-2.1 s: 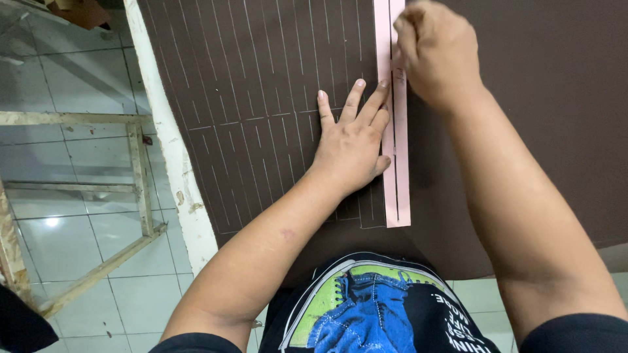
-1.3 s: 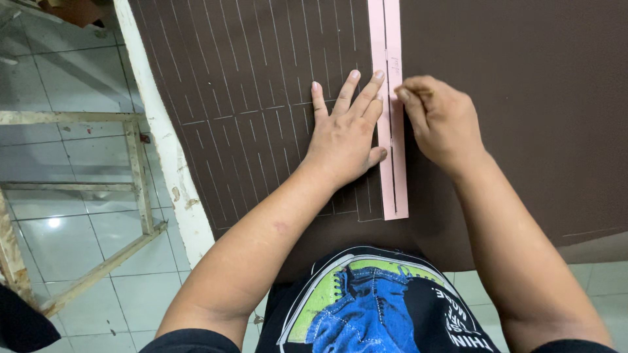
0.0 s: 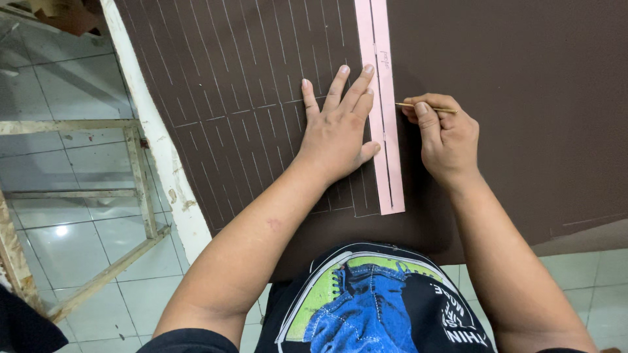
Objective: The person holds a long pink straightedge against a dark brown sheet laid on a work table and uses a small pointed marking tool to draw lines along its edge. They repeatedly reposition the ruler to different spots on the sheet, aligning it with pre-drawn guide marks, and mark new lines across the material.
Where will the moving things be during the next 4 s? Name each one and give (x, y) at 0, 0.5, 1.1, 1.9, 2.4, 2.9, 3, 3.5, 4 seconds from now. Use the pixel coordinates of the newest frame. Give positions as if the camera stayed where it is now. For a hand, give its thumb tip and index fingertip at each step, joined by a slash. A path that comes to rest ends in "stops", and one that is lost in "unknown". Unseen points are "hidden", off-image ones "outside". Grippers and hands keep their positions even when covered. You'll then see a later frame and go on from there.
long pink slotted straightedge: (380, 90) (380, 90) (382, 86) (499, 108) (471, 121) (445, 153) (454, 132) (455, 106) (453, 105)
thin gold marking pen: (426, 107) (423, 109) (393, 168) (494, 179) (493, 181) (526, 144) (539, 116) (548, 79) (548, 78)
left hand: (376, 149)/(367, 103) (376, 149)/(367, 103) (376, 143)/(363, 83) outside (420, 297)/(405, 248) (346, 156)/(340, 138) (349, 142)/(341, 127) (344, 124)/(334, 125) (341, 124)/(331, 125)
right hand: (421, 103)/(414, 101) (416, 104)/(411, 101) (375, 181)/(406, 148) (456, 187)/(494, 166) (465, 190)/(477, 180) (526, 156)/(524, 143) (536, 126)/(540, 115) (534, 86)/(550, 81) (546, 88)/(550, 81)

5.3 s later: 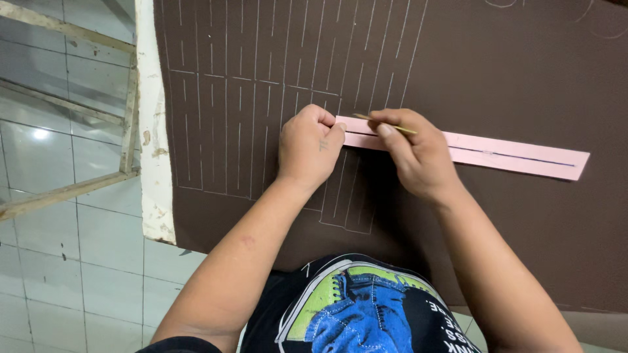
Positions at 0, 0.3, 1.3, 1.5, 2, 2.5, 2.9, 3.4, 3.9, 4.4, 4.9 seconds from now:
long pink slotted straightedge: (457, 148) (457, 148) (457, 148) (458, 149) (457, 146) (417, 212) (479, 167) (457, 165) (416, 126) (415, 121) (411, 117)
thin gold marking pen: (387, 125) (371, 122) (408, 131) (398, 129) (431, 134) (467, 210) (497, 222) (466, 214) (428, 181) (430, 180) (423, 175)
left hand: (341, 125)/(332, 125) (342, 126)/(333, 125) (341, 126)/(332, 125) (340, 126)/(331, 125) (340, 126)/(331, 125) (320, 185)/(315, 179) (330, 221)/(333, 198) (320, 223)/(320, 208) (378, 156)/(391, 121) (414, 93)/(434, 24) (400, 78)/(427, 26)
right hand: (386, 128)/(377, 118) (365, 127)/(359, 118) (401, 130)/(396, 124) (394, 130)/(388, 124) (429, 133)/(421, 131) (456, 228)/(466, 209) (474, 226)/(488, 210) (441, 217)/(454, 194) (410, 186)/(423, 162) (412, 179)/(420, 157) (408, 175)/(417, 152)

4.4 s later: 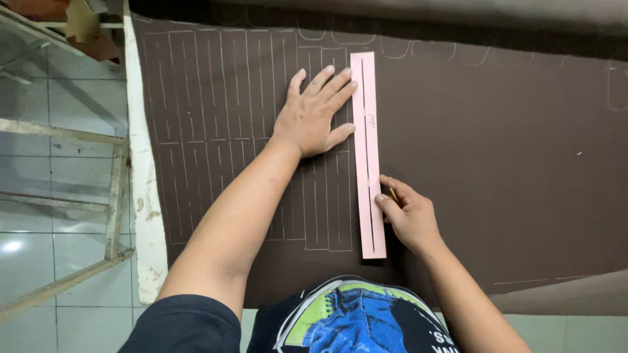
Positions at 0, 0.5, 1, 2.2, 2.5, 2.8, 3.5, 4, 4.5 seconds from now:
thin gold marking pen: (394, 195) (387, 192) (389, 189) (384, 188) (385, 187) (383, 188) (385, 191) (378, 191) (377, 190)
left hand: (358, 127)/(359, 77) (345, 119)/(355, 79) (350, 118)/(357, 78) (361, 126)/(362, 78) (363, 124)/(363, 74) (362, 124)/(361, 74) (364, 122)/(363, 73) (359, 125)/(358, 75) (358, 132)/(364, 83)
right hand: (379, 197)/(381, 178) (374, 194)/(377, 175) (374, 195)/(381, 174) (371, 194)/(377, 173) (372, 193)/(379, 172) (370, 198)/(379, 172) stops

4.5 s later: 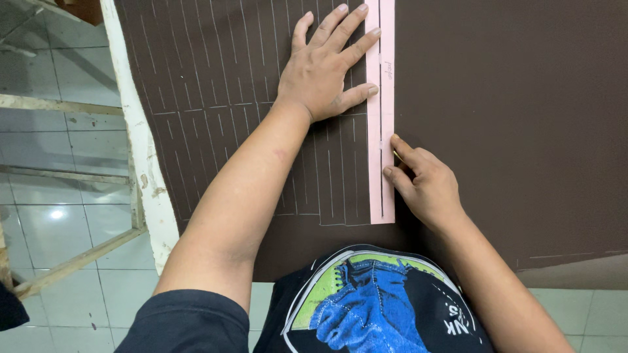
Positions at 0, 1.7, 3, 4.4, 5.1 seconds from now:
thin gold marking pen: (398, 157) outside (407, 145) (404, 220) (406, 141)
left hand: (377, 90)/(383, 28) (383, 100)/(384, 27) (381, 151)/(379, 74) (373, 159)/(377, 103) (369, 160)/(370, 116)
right hand: (387, 170)/(393, 138) outside (407, 151)/(408, 145) (398, 222)/(396, 215) (402, 145)/(402, 137)

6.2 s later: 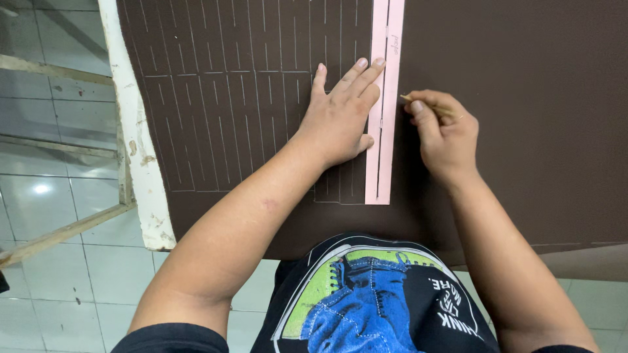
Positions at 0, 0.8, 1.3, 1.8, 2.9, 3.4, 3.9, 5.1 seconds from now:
long pink slotted straightedge: (384, 76) (384, 78) (385, 78) (386, 79) (386, 76) (387, 76) (388, 75) (357, 105)
thin gold marking pen: (428, 106) (429, 101) (412, 97) (401, 97) outside (418, 30) (402, 81) (386, 159)
left hand: (367, 142)/(373, 95) (373, 137)/(381, 114) (378, 149)/(380, 123) (379, 150)/(380, 130) (376, 149)/(383, 125) (376, 148)/(383, 121) (377, 147)/(382, 125) (360, 96)/(346, 77)
right hand: (413, 105)/(408, 98) (414, 97)/(410, 93) (396, 97)/(395, 90) (387, 99)/(384, 93) outside (402, 18)/(398, 21) (399, 76)/(400, 73) (371, 175)/(378, 153)

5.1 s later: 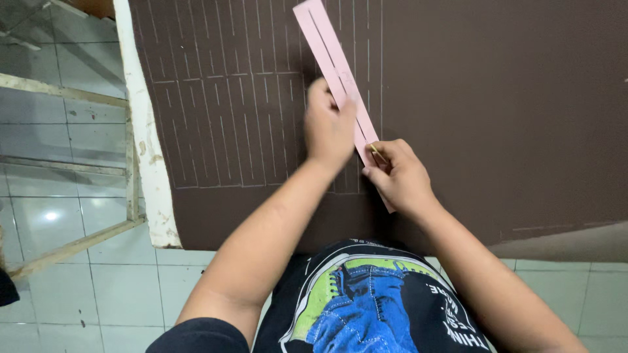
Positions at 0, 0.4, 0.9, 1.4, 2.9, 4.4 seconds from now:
long pink slotted straightedge: (347, 104) (358, 146) (389, 177) (371, 140) (385, 104) (387, 128)
thin gold marking pen: (379, 154) (396, 193) (430, 195) (432, 144) (395, 105) (439, 111)
left hand: (350, 95)/(336, 79) (341, 105)/(323, 71) (338, 126)/(309, 90) (305, 149)/(291, 126) (328, 133)/(335, 101) (335, 155)/(341, 126)
right hand: (365, 170)/(370, 150) (386, 201)/(387, 181) (424, 207)/(420, 185) (436, 159)/(427, 129) (390, 107)/(382, 102) (436, 115)/(425, 104)

